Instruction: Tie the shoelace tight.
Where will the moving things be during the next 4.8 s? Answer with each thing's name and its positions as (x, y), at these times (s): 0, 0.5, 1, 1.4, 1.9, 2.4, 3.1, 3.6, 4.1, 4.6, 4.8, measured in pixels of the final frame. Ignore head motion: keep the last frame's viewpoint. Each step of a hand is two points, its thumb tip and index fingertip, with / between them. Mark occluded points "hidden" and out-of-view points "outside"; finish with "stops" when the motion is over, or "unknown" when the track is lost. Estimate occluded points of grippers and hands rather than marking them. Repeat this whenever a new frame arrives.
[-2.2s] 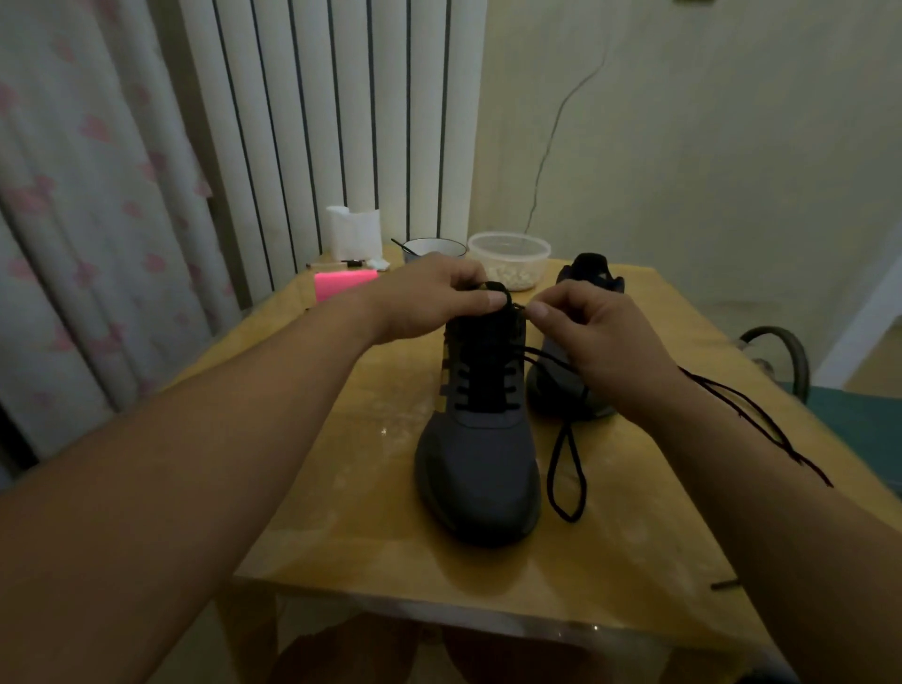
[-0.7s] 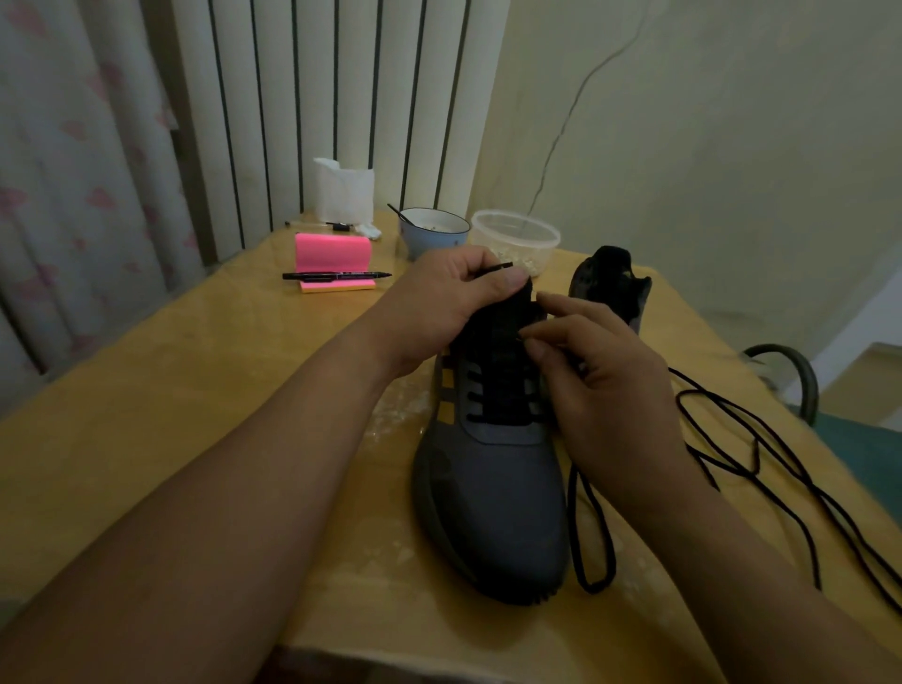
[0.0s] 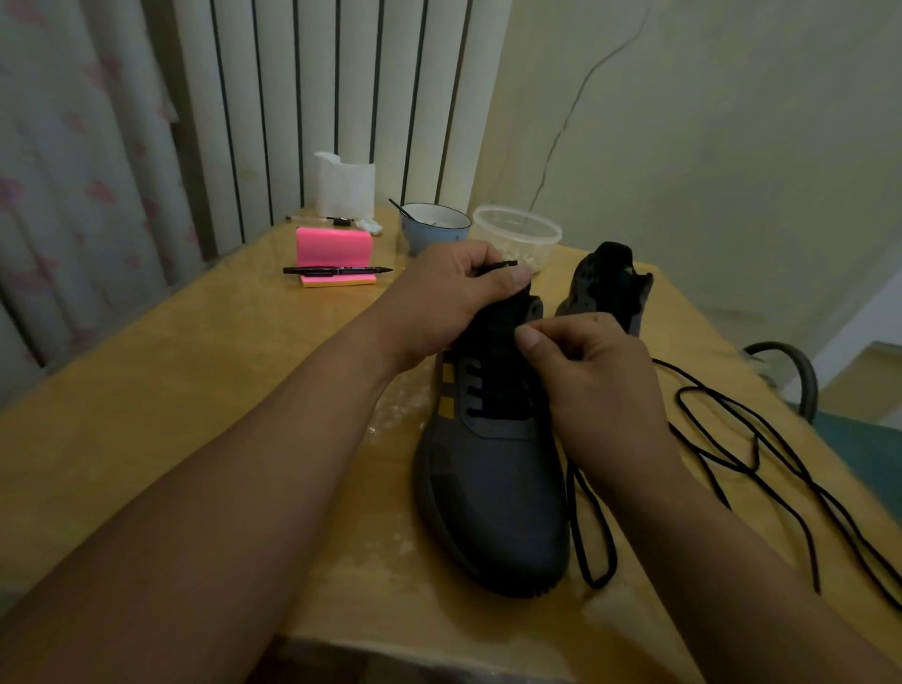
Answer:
black shoelace: (510, 374) (517, 374) (513, 372) (513, 365) (498, 357) (518, 354) (502, 342) (511, 327) (585, 311) (511, 342) (513, 340)
left hand: (523, 272)/(514, 291) (476, 303)/(482, 290) (486, 323)/(492, 309) (497, 323)/(499, 332) (393, 237)/(412, 232) (438, 285)/(429, 326) (282, 123)/(280, 131) outside outside (545, 194)/(539, 160) (527, 222)/(499, 212)
right hand: (523, 324)/(517, 328) (520, 332)/(505, 344) (514, 336)/(501, 344) (519, 332)/(506, 341) (522, 366)/(536, 364) (604, 310)/(601, 291) (596, 307)/(570, 291) (504, 65)/(460, 48) outside/(557, 68) (546, 164)/(516, 184) (547, 195)/(534, 202)

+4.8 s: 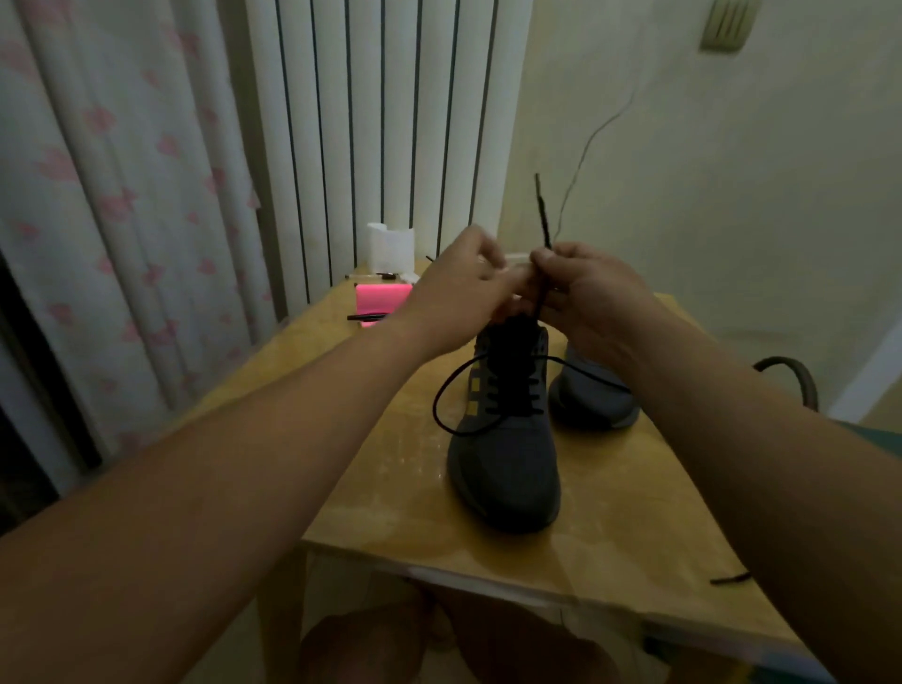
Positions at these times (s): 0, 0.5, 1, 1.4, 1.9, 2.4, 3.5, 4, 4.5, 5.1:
black shoelace: (516, 358) (508, 378) (502, 384) (501, 384) (500, 383) (501, 384) (509, 360) (502, 362) (502, 360) (515, 375)
left hand: (517, 277)/(499, 271) (474, 341)/(486, 357) (467, 347)/(477, 364) (465, 348)/(476, 362) (465, 346)/(474, 362) (467, 345)/(477, 362) (411, 342)/(421, 339) (441, 349)/(434, 382) (350, 362)/(353, 353) (552, 275)/(556, 253)
right hand: (531, 257)/(523, 262) (508, 296)/(491, 302) (491, 325)/(487, 328) (495, 342)/(493, 344) (495, 338)/(490, 340) (491, 342)/(488, 344) (547, 272)/(535, 270) (531, 286)/(522, 286) (542, 359)/(544, 367) (551, 301)/(545, 295)

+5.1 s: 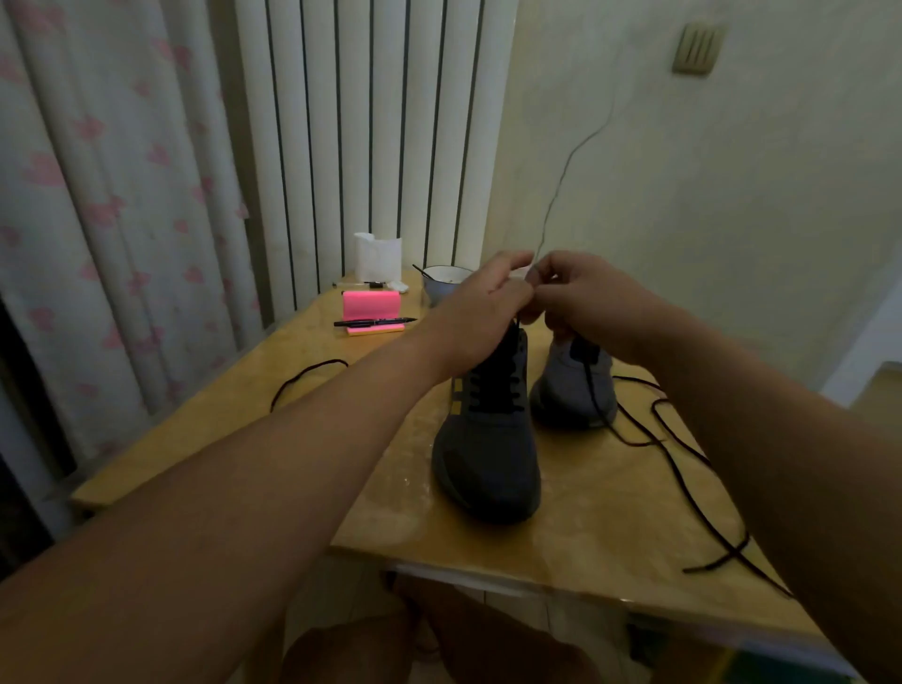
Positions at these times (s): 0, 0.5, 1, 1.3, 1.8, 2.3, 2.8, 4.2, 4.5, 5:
black shoelace: (496, 372) (490, 351) (499, 364) (503, 373) (502, 379) (506, 384) (504, 387) (506, 385) stops
left hand: (529, 275)/(534, 256) (477, 269)/(465, 307) (486, 318)/(486, 324) (525, 297)/(529, 316) (499, 336)/(510, 337) (512, 343)/(512, 344) (516, 349)/(510, 354) (531, 348)/(530, 355) (522, 341)/(518, 348) (512, 346)/(517, 347)
right hand: (530, 301)/(525, 296) (574, 288)/(565, 299) (543, 308)/(528, 313) (522, 301)/(522, 307) (530, 323)/(529, 331) (541, 339)/(543, 332) (540, 339)/(545, 332) (537, 333)/(545, 329) (538, 353)/(536, 347) (561, 338)/(557, 346)

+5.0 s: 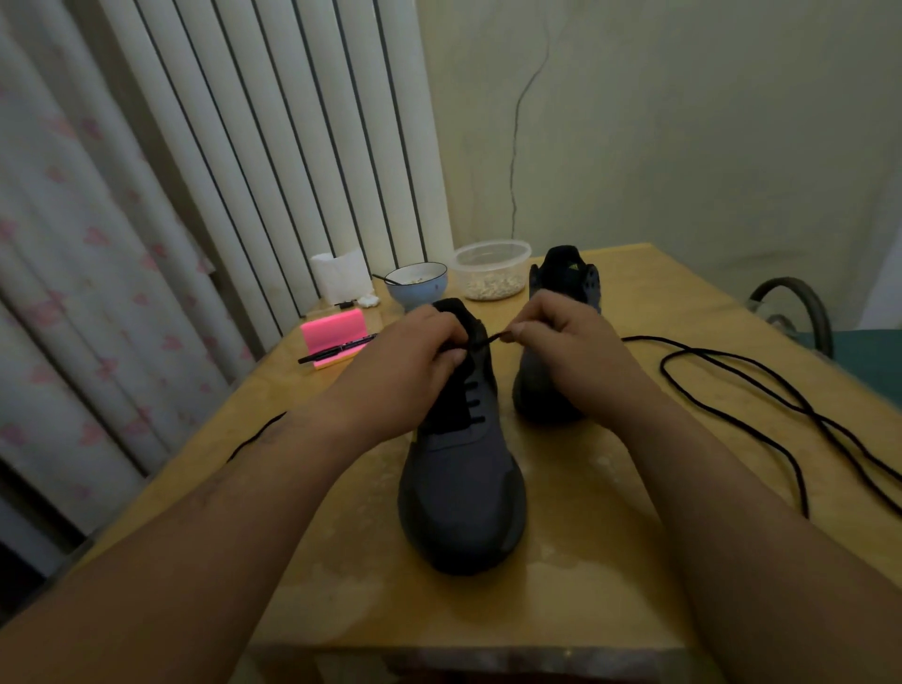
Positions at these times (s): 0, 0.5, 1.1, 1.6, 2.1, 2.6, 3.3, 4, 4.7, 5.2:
black shoelace: (462, 388) (468, 382) (460, 376) (458, 370) (453, 373) (451, 376) (453, 382) (445, 391) stops
left hand: (462, 347)/(469, 346) (468, 348)/(470, 336) (488, 413)/(418, 374) (493, 423)/(424, 364) (434, 378)/(401, 349) (444, 325)/(447, 337) (438, 306)/(445, 327) (429, 309)/(453, 326) (431, 315)/(444, 331) (424, 316)/(447, 329)
right hand: (517, 322)/(516, 333) (494, 313)/(481, 323) (535, 349)/(543, 345) (573, 287)/(572, 310) (545, 239)/(535, 268) (491, 287)/(479, 296) (479, 287)/(463, 301) (482, 322)/(476, 331) (470, 333)/(465, 327) (508, 290)/(494, 301)

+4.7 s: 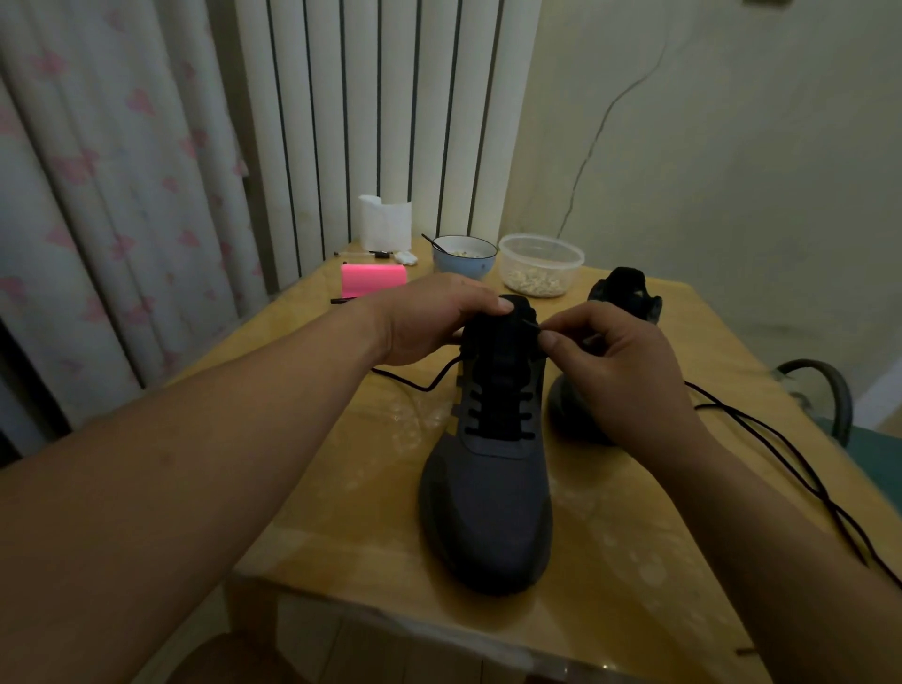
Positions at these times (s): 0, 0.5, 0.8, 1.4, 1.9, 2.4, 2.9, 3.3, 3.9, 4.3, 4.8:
dark grey sneaker: (490, 454) (488, 453) (489, 453) (489, 453) (484, 452) (473, 469) (462, 455) (464, 458) (508, 462) stops
black shoelace: (500, 386) (500, 382) (501, 383) (500, 386) (496, 381) (494, 397) (476, 387) (490, 388) (524, 393) (513, 398) (513, 406)
left hand: (508, 305)/(517, 325) (500, 303)/(520, 324) (502, 303)/(526, 322) (503, 302)/(520, 325) (508, 310)/(521, 324) (512, 309)/(520, 338) (507, 321)/(514, 330) (508, 307)/(524, 327) (473, 329)/(468, 351) (467, 339)/(471, 370) (452, 351)/(459, 376)
right hand: (549, 337)/(545, 329) (599, 306)/(580, 312) (569, 326)/(558, 334) (544, 348)/(540, 348) (594, 333)/(574, 342) (552, 353)/(547, 358) (551, 345)/(545, 354) (685, 227)/(674, 232) (574, 240)/(558, 259) (531, 301)/(519, 316) (503, 340)/(500, 347)

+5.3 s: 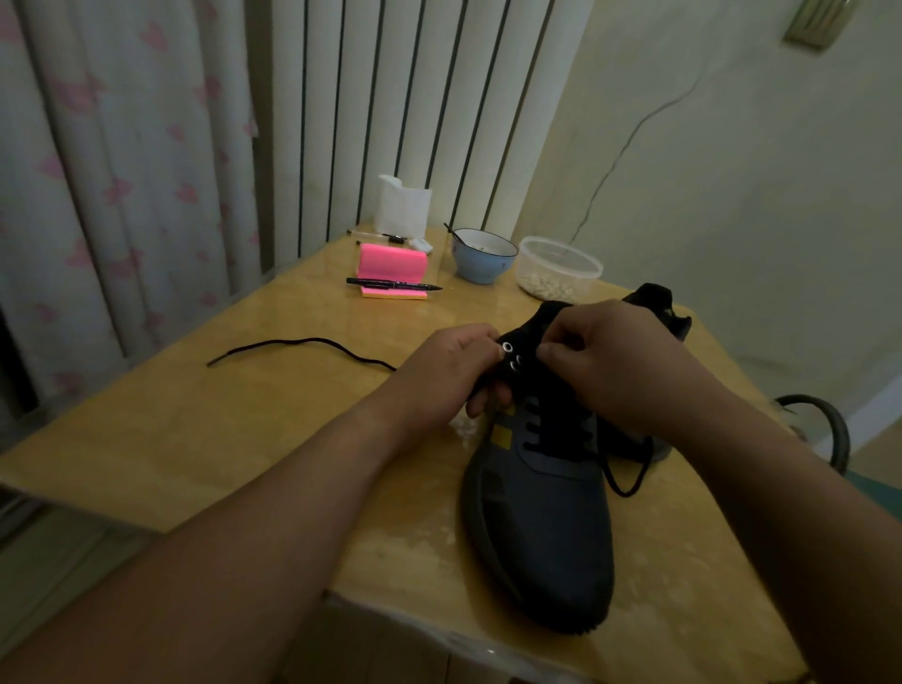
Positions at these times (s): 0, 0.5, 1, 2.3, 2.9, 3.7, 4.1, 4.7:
dark grey sneaker: (541, 472) (540, 472) (549, 470) (559, 474) stops
black shoelace: (555, 412) (554, 411) (559, 409) (555, 398) (579, 327) (607, 393) (566, 405) (553, 412)
left hand: (492, 347)/(496, 376) (496, 346)/(506, 375) (505, 358)/(506, 369) (496, 371)/(476, 387) (544, 155)/(574, 145) (687, 295)/(619, 333) (586, 339)/(569, 321) (588, 343)/(584, 353)
right hand: (545, 339)/(541, 348) (545, 342)/(539, 350) (541, 344)/(531, 340) (611, 320)/(595, 314) (587, 168)/(574, 171) (735, 237)/(687, 259) (630, 297)/(593, 302) (606, 326)/(593, 345)

